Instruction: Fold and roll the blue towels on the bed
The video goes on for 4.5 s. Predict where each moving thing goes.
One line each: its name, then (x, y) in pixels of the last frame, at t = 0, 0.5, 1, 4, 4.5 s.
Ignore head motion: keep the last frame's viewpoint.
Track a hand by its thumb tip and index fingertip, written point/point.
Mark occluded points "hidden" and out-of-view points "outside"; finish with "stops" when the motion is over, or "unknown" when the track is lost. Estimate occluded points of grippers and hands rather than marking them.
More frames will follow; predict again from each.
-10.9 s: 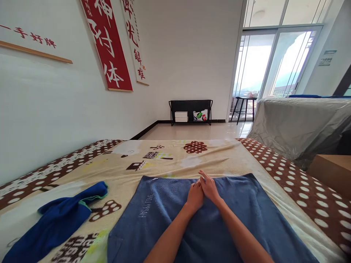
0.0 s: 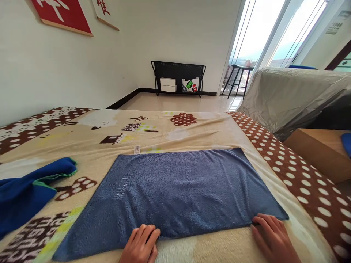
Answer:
right hand: (253, 231)/(253, 222) (252, 231)/(252, 221) (233, 234)/(232, 228) (257, 227)/(258, 224) (269, 221)/(271, 216)

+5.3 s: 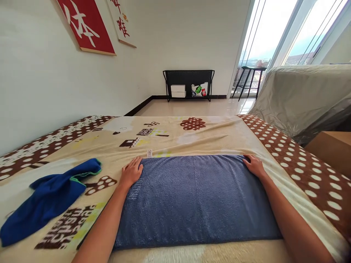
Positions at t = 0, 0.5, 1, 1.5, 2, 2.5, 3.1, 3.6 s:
left hand: (144, 163)/(142, 158) (141, 164)/(143, 158) (148, 167)/(145, 159) (153, 168)/(154, 160) (154, 167)/(155, 159) (214, 251)/(225, 228) (235, 232)/(240, 215) outside/(256, 247)
right hand: (242, 158)/(244, 154) (243, 159)/(244, 154) (242, 159)/(242, 154) (222, 176)/(220, 162) (237, 164)/(235, 157) (239, 162)/(241, 155) (221, 164)/(220, 156) (206, 167)/(206, 157)

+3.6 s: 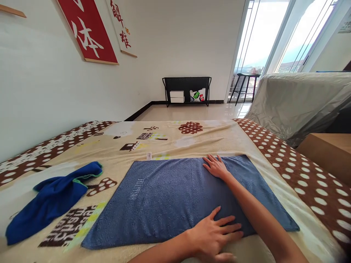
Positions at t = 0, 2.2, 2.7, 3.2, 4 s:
gray-blue towel with white lettering: (191, 196) (191, 196) (194, 193) (199, 190) (200, 156)

